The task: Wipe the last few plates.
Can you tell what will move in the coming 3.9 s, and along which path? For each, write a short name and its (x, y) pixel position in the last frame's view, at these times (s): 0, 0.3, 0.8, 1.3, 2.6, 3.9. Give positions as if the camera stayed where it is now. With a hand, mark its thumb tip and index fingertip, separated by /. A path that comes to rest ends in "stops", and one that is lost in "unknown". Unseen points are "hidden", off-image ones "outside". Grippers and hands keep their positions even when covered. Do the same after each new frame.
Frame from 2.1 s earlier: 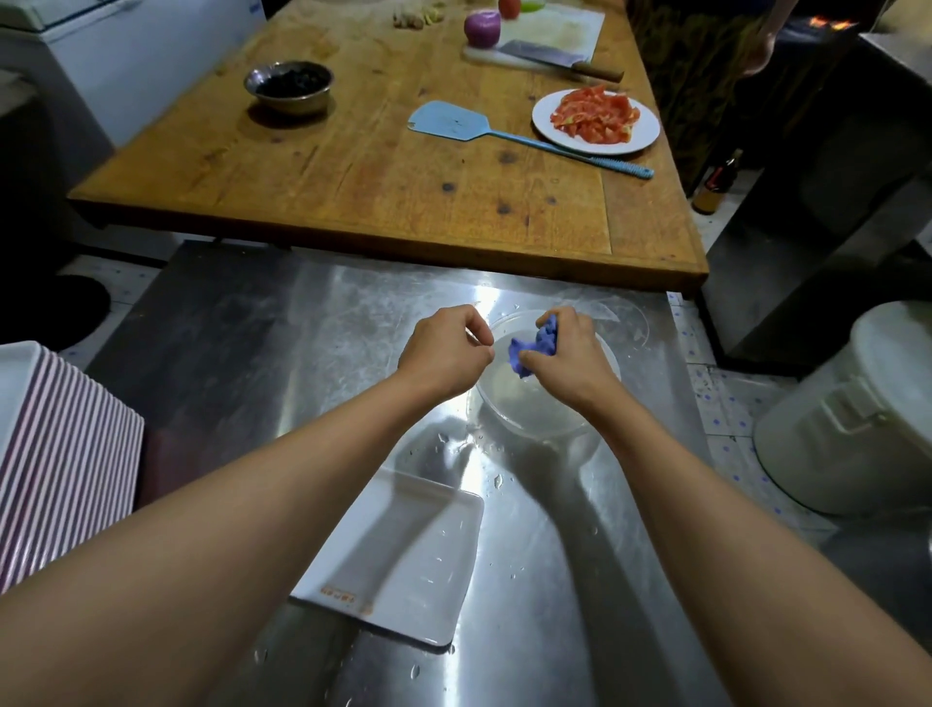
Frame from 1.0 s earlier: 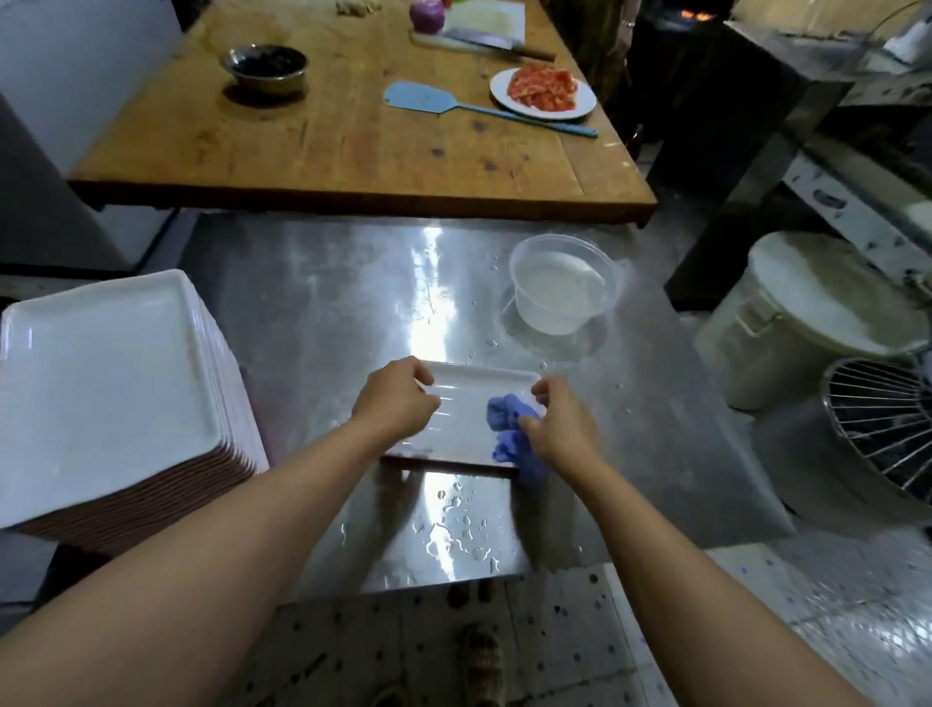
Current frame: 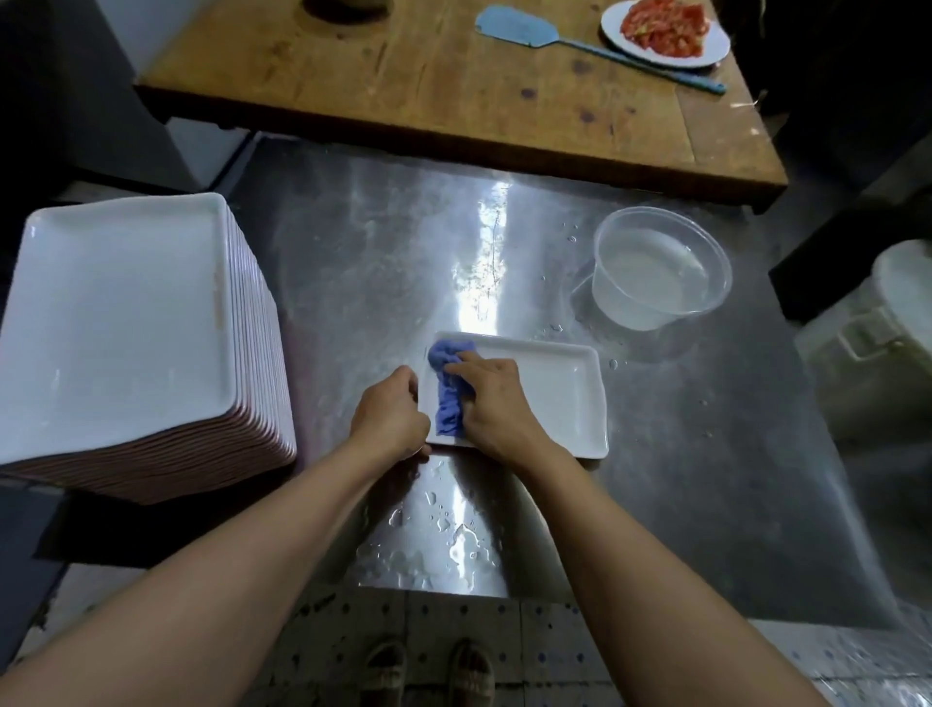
blue rag: (450, 382) (447, 429) (567, 457) (627, 440) (683, 82) (909, 195)
white and red rectangular plate: (517, 396) (519, 399) (511, 403) (516, 404) (578, 350) (699, 117)
left hand: (410, 419)/(419, 400) (416, 416)/(421, 400) (409, 411)/(410, 386) (528, 459)/(532, 438) (513, 216)/(544, 225) (523, 19)/(581, 37)
right hand: (469, 398)/(446, 378) (461, 446)/(439, 425) (578, 471)/(571, 451) (657, 420)/(642, 409) (667, 114)/outside (816, 202)/(916, 92)

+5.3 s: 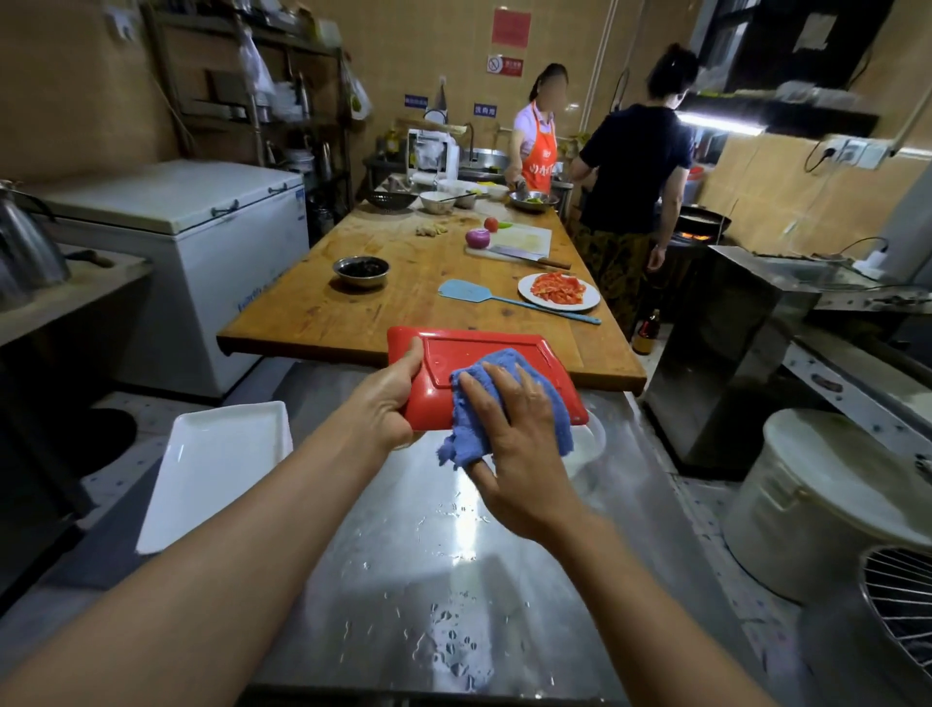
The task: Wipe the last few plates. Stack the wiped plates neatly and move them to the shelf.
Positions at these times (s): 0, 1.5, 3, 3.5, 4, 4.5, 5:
blue rag: (495, 401) (560, 563) hidden (533, 586) stops
white and red rectangular plate: (481, 376) (449, 464) (209, 441) (203, 461) (225, 465) stops
stack of white and red rectangular plates: (214, 472) (214, 472) (214, 472) (214, 472) (214, 472) (249, 517) (246, 504)
left hand: (431, 333)/(455, 368) (399, 425)/(415, 448) (222, 510)/(186, 503) (156, 488)/(124, 452) (162, 516)/(157, 479) (159, 482)/(182, 488) (185, 499)/(207, 492)
right hand: (456, 446)/(463, 375) (548, 555)/(553, 527) (285, 437)/(272, 449) (272, 461)/(250, 451) (289, 457)/(281, 449) (275, 455)/(301, 459) (259, 486)/(252, 480)

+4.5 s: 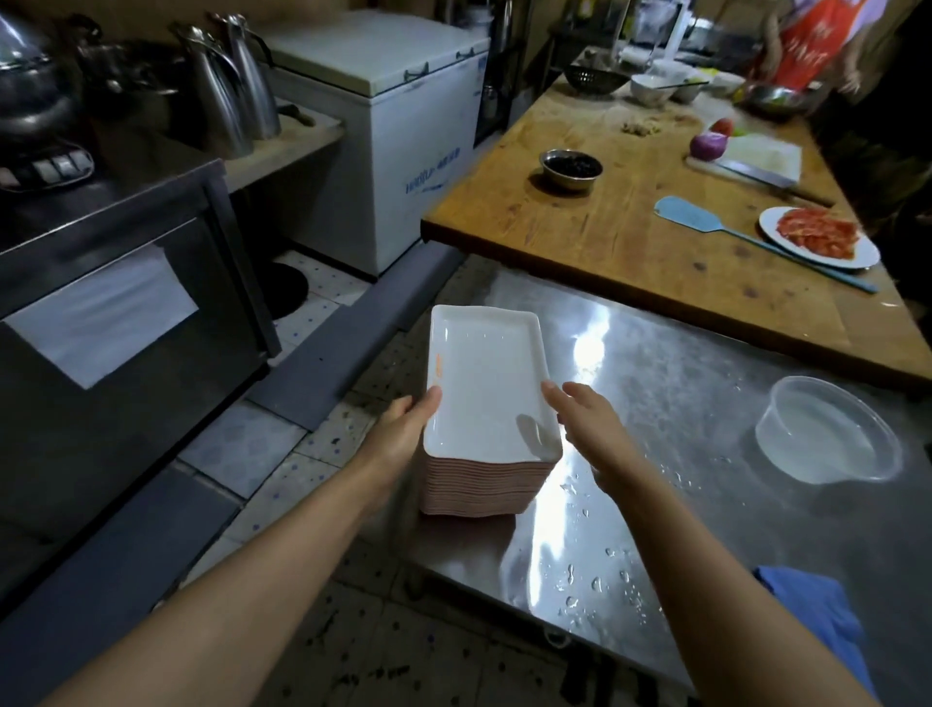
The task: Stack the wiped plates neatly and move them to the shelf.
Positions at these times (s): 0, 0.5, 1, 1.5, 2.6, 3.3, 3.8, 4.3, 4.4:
white and red rectangular plate: (489, 383) (490, 385) (488, 386) (489, 390) (496, 381) (477, 431) (469, 446) stops
stack of white and red rectangular plates: (488, 434) (489, 428) (487, 425) (486, 423) (493, 412) (474, 456) (467, 465) stops
left hand: (440, 387)/(445, 393) (458, 410)/(479, 408) (454, 429)/(478, 416) (445, 426)/(474, 413) (452, 420)/(476, 403) (420, 478)/(443, 444) (428, 492)/(440, 443) (421, 494)/(427, 416) (422, 500)/(422, 414)
right hand: (544, 386)/(550, 390) (518, 413)/(510, 403) (516, 433)/(505, 418) (517, 447)/(502, 423) (527, 435)/(514, 417) (512, 507)/(497, 459) (504, 518)/(500, 442) (512, 516)/(515, 424) (516, 518)/(517, 421)

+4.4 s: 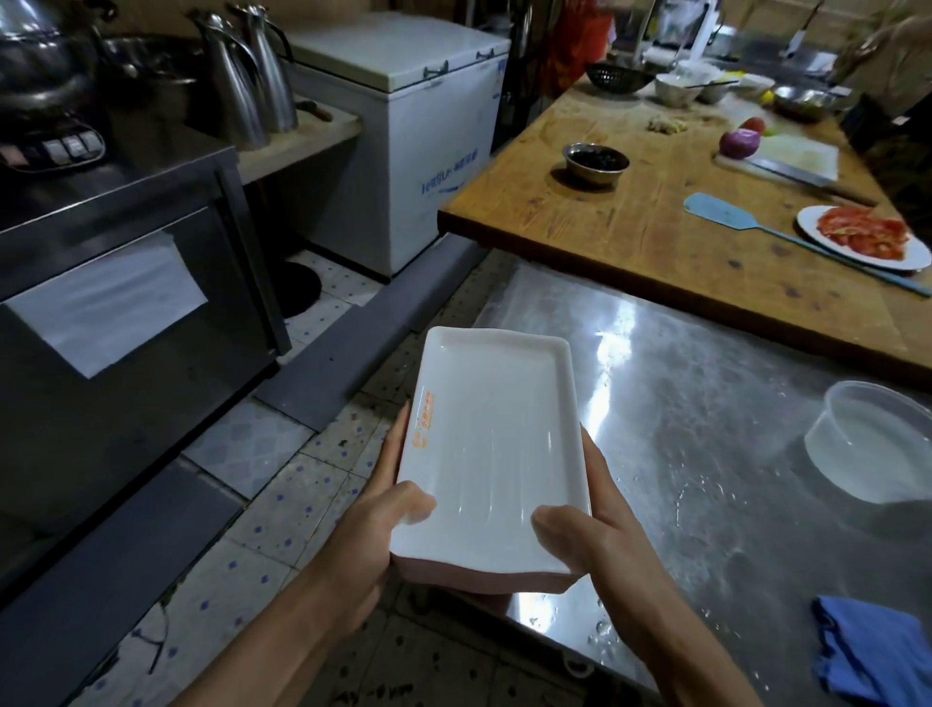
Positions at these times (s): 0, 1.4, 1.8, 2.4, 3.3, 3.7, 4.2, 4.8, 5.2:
white and red rectangular plate: (492, 446) outside outside outside outside outside outside outside outside
stack of white and red rectangular plates: (491, 462) outside (80, 4) outside outside outside outside outside outside
left hand: (435, 501)/(437, 401) outside (26, 56)/outside (253, 16)/outside outside outside outside outside outside
right hand: (548, 527)/(549, 411) outside (115, 67)/outside (301, 18)/outside outside outside outside outside outside

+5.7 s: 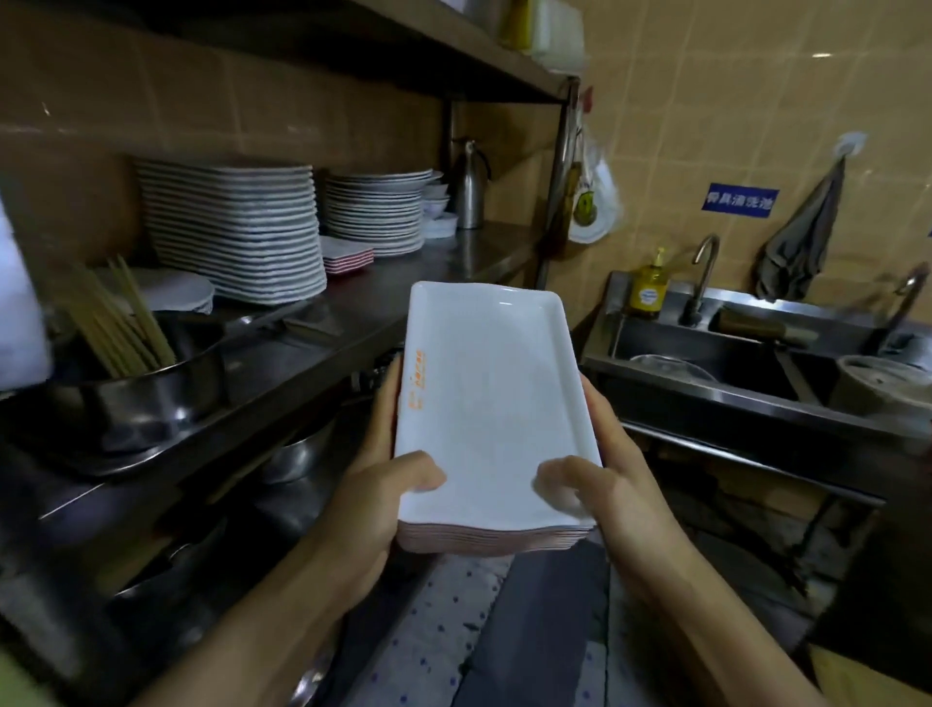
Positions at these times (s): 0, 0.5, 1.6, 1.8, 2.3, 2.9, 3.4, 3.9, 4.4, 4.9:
white and red rectangular plate: (492, 401) (506, 286) (395, 199) (386, 196) (374, 200) (381, 194) (384, 192) (363, 191) (355, 193) (372, 186)
stack of white and red rectangular plates: (492, 421) (506, 300) (402, 215) (394, 212) (382, 216) (387, 213) (390, 210) (371, 214) (364, 215) (377, 206)
left hand: (437, 482)/(427, 354) (486, 333)/(462, 263) (380, 231)/(361, 202) (370, 227)/(353, 202) (357, 230)/(337, 211) (361, 226)/(340, 214) (395, 249)/(357, 200) (355, 244)/(343, 220) (340, 238)/(332, 222) (365, 242)/(341, 207)
right hand: (545, 472)/(554, 357) (536, 319)/(528, 260) (411, 216)/(387, 202) (395, 218)/(379, 202) (380, 218)/(371, 220) (393, 258)/(375, 210) (387, 252)/(377, 214) (367, 246)/(356, 218) (360, 230)/(343, 214) (368, 243)/(353, 215)

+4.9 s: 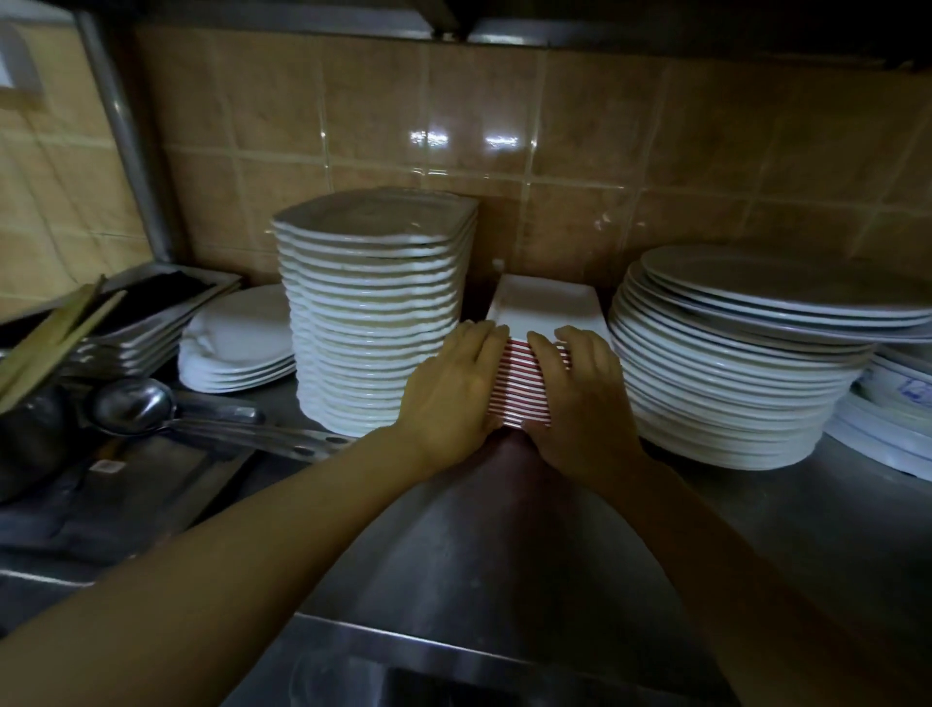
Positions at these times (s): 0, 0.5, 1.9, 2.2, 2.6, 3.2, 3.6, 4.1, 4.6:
white and red rectangular plate: (546, 309) (504, 334) hidden hidden hidden hidden hidden hidden hidden
stack of white and red rectangular plates: (534, 354) (500, 384) hidden hidden hidden hidden hidden hidden hidden
left hand: (505, 405)/(502, 324) (265, 474)/(260, 357) unknown
right hand: (522, 408)/(540, 345) (308, 485)/(305, 361) unknown

